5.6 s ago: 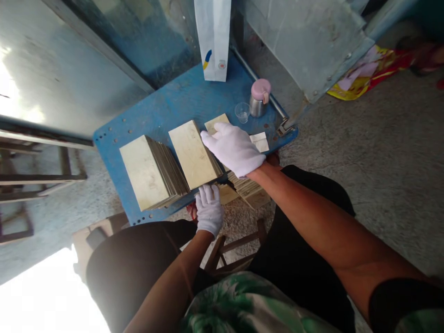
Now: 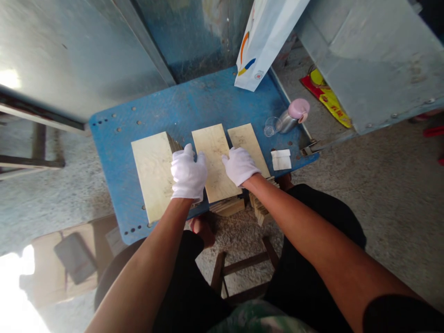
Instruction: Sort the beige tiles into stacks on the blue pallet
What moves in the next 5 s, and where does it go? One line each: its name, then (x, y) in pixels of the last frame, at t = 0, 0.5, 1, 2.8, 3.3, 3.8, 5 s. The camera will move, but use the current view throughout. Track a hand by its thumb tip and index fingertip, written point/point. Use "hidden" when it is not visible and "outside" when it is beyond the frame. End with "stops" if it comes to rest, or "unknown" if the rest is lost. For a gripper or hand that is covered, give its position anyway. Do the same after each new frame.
beige rectangular tile: (230, 206) (230, 206) (236, 209) (220, 229) (223, 195) (217, 170) (216, 162)
left hand: (202, 154)/(199, 152) (221, 213)/(219, 210) (237, 226)/(225, 206) (206, 239)/(197, 236) (186, 178)/(192, 168) (213, 167)/(216, 163) (208, 158)/(206, 161)

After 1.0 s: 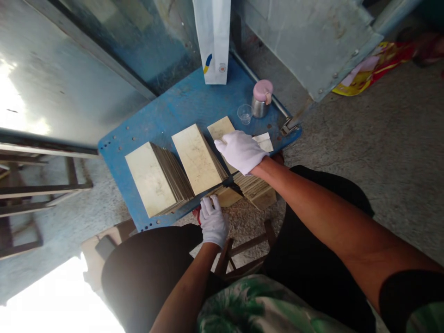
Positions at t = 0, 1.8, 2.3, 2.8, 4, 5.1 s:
beige rectangular tile: (226, 198) (192, 214) (193, 186) (192, 166) (196, 160) (194, 159)
left hand: (225, 213)/(213, 197) (167, 221)/(166, 221) (147, 177)/(157, 168) (183, 165)/(187, 160) (185, 157)/(186, 161) (187, 159)/(183, 160)
right hand: (215, 141)/(223, 146) (188, 186)/(208, 202) (190, 156)/(205, 174) unknown

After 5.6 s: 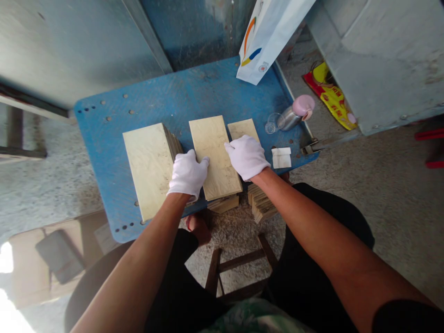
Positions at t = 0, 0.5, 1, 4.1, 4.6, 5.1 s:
beige rectangular tile: (225, 204) (225, 204) (225, 204) (226, 162) (219, 157) (219, 157)
left hand: (207, 158)/(199, 161) (205, 171)/(202, 170) (220, 214)/(212, 204) (206, 149)/(210, 145) (207, 151)/(208, 146) (210, 162)/(208, 156)
right hand: (225, 146)/(231, 151) (241, 141)/(245, 151) (255, 139)/(256, 150) unknown

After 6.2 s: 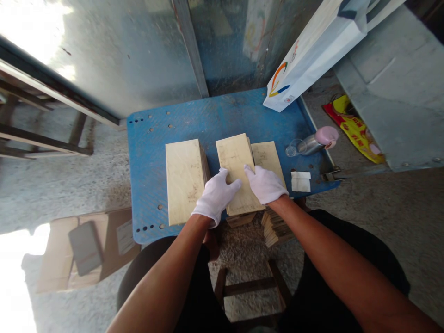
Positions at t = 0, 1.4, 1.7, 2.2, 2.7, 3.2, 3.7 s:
left hand: (241, 181)/(236, 177) (244, 189)/(235, 181) (245, 190)/(235, 182) (246, 191)/(236, 184) (246, 191)/(236, 182) (247, 194)/(235, 183) (244, 192)/(235, 183)
right hand: (244, 170)/(252, 174) (247, 175)/(248, 169) (250, 176)/(245, 170) (246, 174)/(255, 173) stops

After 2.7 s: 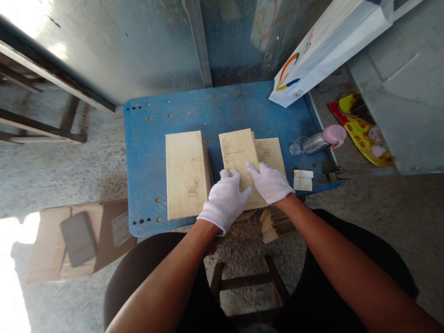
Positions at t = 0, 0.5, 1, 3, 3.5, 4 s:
left hand: (250, 188)/(239, 178) (250, 191)/(238, 179) (247, 189)/(238, 179) (248, 175)/(229, 156) (242, 175)/(228, 159) (245, 180)/(238, 168)
right hand: (248, 173)/(256, 169) (249, 171)/(258, 171) (249, 170)/(262, 165) (250, 161)/(254, 165) (270, 166)/(266, 175) (272, 168)/(268, 176)

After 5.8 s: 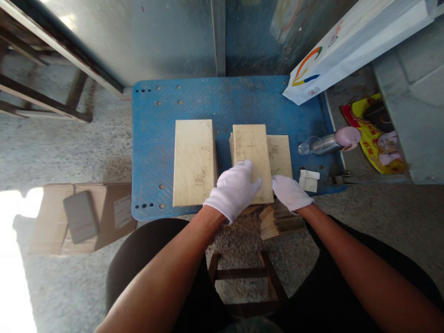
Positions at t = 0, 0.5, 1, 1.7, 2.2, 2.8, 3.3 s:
left hand: (260, 180)/(254, 173) (260, 182)/(254, 174) (262, 182)/(254, 170) (265, 184)/(255, 174) (265, 186)/(258, 176) (264, 194)/(255, 183) (265, 196)/(256, 186)

